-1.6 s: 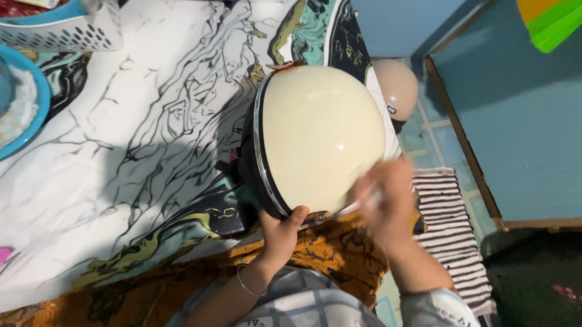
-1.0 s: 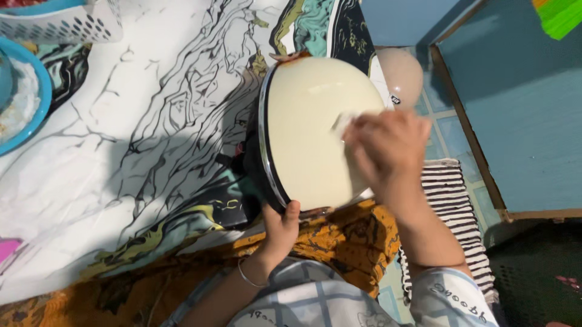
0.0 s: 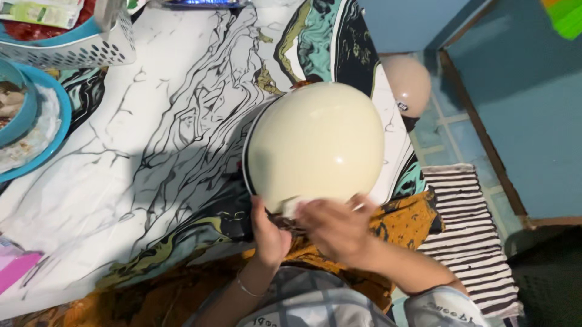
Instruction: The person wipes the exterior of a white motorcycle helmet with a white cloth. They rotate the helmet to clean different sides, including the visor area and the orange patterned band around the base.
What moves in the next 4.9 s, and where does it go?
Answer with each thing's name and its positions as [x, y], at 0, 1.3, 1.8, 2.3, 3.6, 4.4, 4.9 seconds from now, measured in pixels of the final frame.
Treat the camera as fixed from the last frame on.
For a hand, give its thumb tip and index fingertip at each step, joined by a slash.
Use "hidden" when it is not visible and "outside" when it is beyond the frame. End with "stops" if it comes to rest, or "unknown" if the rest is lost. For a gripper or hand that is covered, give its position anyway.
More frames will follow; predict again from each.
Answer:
cream motorcycle helmet with leopard visor: [314, 150] [295, 166] [297, 167] [289, 162] [295, 168] [303, 163] [303, 168]
small white cloth: [294, 208] [352, 159] [345, 182] [346, 166] [344, 146] [285, 161] [258, 173]
left hand: [256, 200]/[276, 187] [225, 188]/[250, 175] [227, 190]/[253, 176] [222, 189]/[246, 173] [228, 189]/[254, 177] [234, 182]/[253, 185] [232, 192]/[258, 177]
right hand: [311, 224]/[307, 222] [353, 170]/[351, 157] [344, 176]/[354, 171] [343, 147]/[353, 143] [340, 132]/[344, 131] [310, 182]/[301, 174] [290, 222]/[269, 188]

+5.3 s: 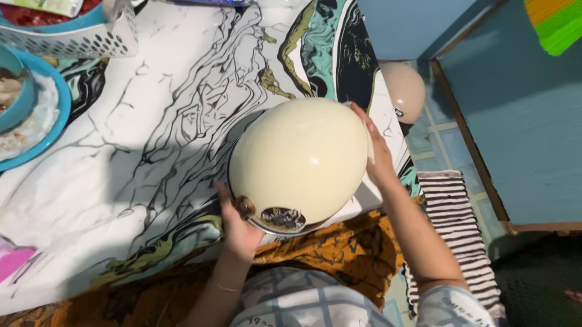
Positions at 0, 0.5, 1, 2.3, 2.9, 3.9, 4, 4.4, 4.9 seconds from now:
cream motorcycle helmet with leopard visor: [299, 165] [310, 159] [303, 162] [301, 168] [307, 163] [310, 153] [308, 156] [304, 158] [298, 158]
small white cloth: [368, 144] [383, 130] [343, 188] [343, 182] [339, 189] [303, 161] [363, 115] [297, 205] [345, 193]
left hand: [230, 205]/[248, 198] [242, 211]/[271, 181] [246, 204]/[259, 183] [243, 206]/[259, 182] [247, 199]/[266, 181] [252, 195]/[265, 174] [255, 195]/[273, 173] [239, 187]/[243, 164] [220, 180]/[236, 160]
right hand: [366, 122]/[352, 107] [384, 143]/[390, 121] [348, 165]/[357, 162] [347, 165]/[356, 166] [345, 176]/[352, 175] [325, 175]/[315, 162] [362, 149]/[358, 131] [311, 217]/[294, 206] [341, 209]/[341, 194]

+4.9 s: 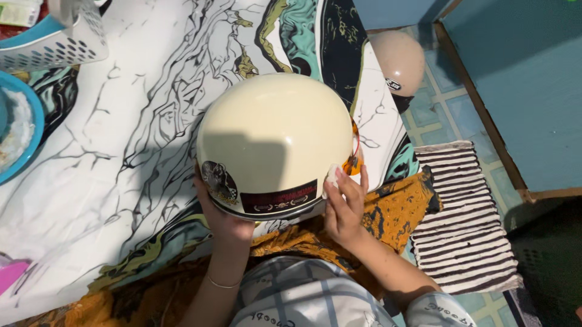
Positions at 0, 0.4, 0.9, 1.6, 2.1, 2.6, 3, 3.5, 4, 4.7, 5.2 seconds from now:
cream motorcycle helmet with leopard visor: [277, 147] [272, 154] [279, 157] [281, 147] [278, 150] [288, 127] [295, 139] [299, 140] [291, 126] [277, 126] [272, 127]
small white cloth: [331, 179] [310, 188] [359, 151] [359, 155] [313, 113] [275, 164] [274, 140] [316, 127] [300, 187] [314, 193] [340, 186]
left hand: [195, 179]/[213, 156] [189, 168]/[213, 147] [189, 183]/[210, 157] [280, 217]/[281, 183] [233, 187]/[256, 160] [252, 168]/[266, 153] [256, 175]/[272, 161] [255, 173]/[273, 162] [235, 161]/[260, 142] [216, 168]/[242, 140] [202, 170]/[230, 140]
right hand: [329, 196]/[326, 181] [314, 193]/[307, 174] [363, 139]/[354, 120] [367, 149]/[364, 130] [322, 130]/[303, 101] [306, 164]/[277, 149] [302, 156]/[276, 139] [310, 133]/[302, 115] [314, 193]/[310, 186] [328, 208]/[331, 197] [344, 197]/[344, 179]

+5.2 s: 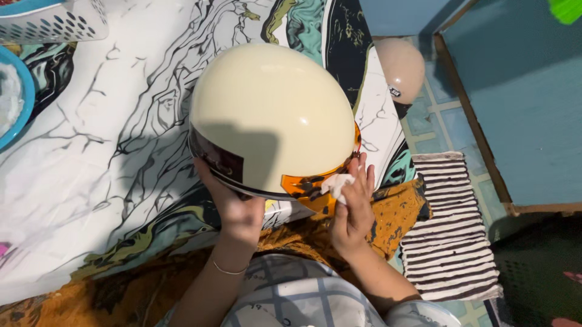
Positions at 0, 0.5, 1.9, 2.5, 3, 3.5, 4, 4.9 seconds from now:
cream motorcycle helmet with leopard visor: [273, 124] [274, 113] [271, 112] [261, 110] [266, 111] [267, 112] [290, 118] [287, 123]
small white cloth: [338, 186] [320, 186] [369, 170] [386, 161] [342, 171] [302, 194] [368, 192] [326, 194]
left hand: [199, 163]/[228, 133] [201, 159]/[229, 132] [181, 164]/[231, 132] [221, 168]/[250, 142] [225, 163]/[258, 137] [228, 163]/[258, 139] [225, 159]/[255, 133] [229, 163]/[257, 139]
right hand: [342, 197]/[343, 179] [336, 195]/[333, 172] [353, 194]/[363, 167] [393, 166]/[390, 158] [334, 176]/[340, 171] [310, 200]/[313, 194] [364, 177]/[356, 160] [329, 206]/[330, 190]

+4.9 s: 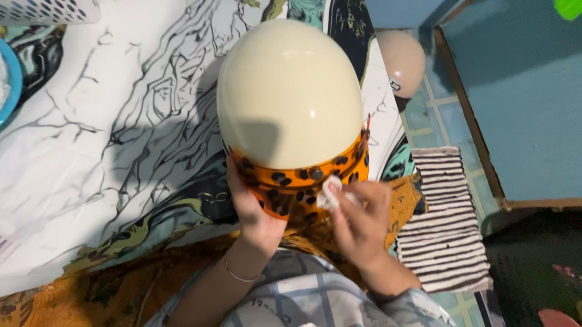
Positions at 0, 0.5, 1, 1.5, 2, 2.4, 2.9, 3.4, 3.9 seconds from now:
small white cloth: [331, 193] [368, 143] [321, 191] [359, 149] [362, 147] [354, 188] hidden hidden hidden
left hand: [231, 158]/[260, 135] [234, 164]/[264, 141] [233, 164]/[261, 140] [225, 165]/[253, 144] [223, 159]/[250, 140] [226, 161]/[253, 137] [235, 160]/[263, 135] [241, 166]/[267, 143] [242, 167]/[265, 143]
right hand: [334, 206]/[335, 189] [363, 158]/[367, 150] [329, 207]/[322, 191] [357, 161]/[354, 153] [359, 159]/[353, 154] [355, 203]/[355, 187] [382, 182]/[367, 173] [341, 199]/[331, 181] [333, 200]/[326, 186]

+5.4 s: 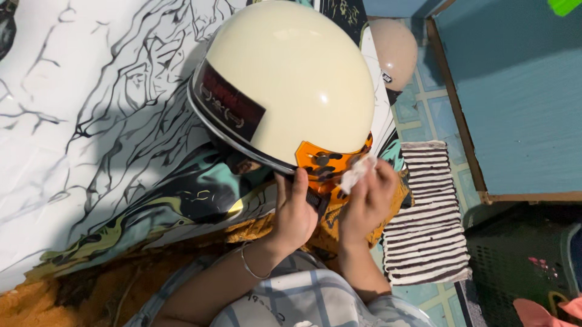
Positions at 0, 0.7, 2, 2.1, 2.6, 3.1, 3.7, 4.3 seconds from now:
cream motorcycle helmet with leopard visor: [282, 94] [272, 92] [266, 103] [268, 101] [267, 116] [275, 121] [270, 129] [275, 129]
small white cloth: [356, 174] [345, 166] [352, 153] [327, 161] [334, 181] [279, 173] [257, 99] [243, 175]
left hand: [295, 171]/[293, 144] [289, 173]/[286, 146] [276, 178]/[273, 154] [273, 178]/[271, 155] [218, 169]/[239, 149] [209, 164]/[231, 149] [216, 178]/[232, 149] [209, 167]/[230, 148]
right hand: [357, 179]/[358, 168] [343, 170]/[345, 162] [347, 170]/[347, 159] [340, 176]/[339, 167] [344, 161]/[336, 160] [304, 192]/[287, 176] [284, 128]/[263, 103] [266, 198]/[243, 177]

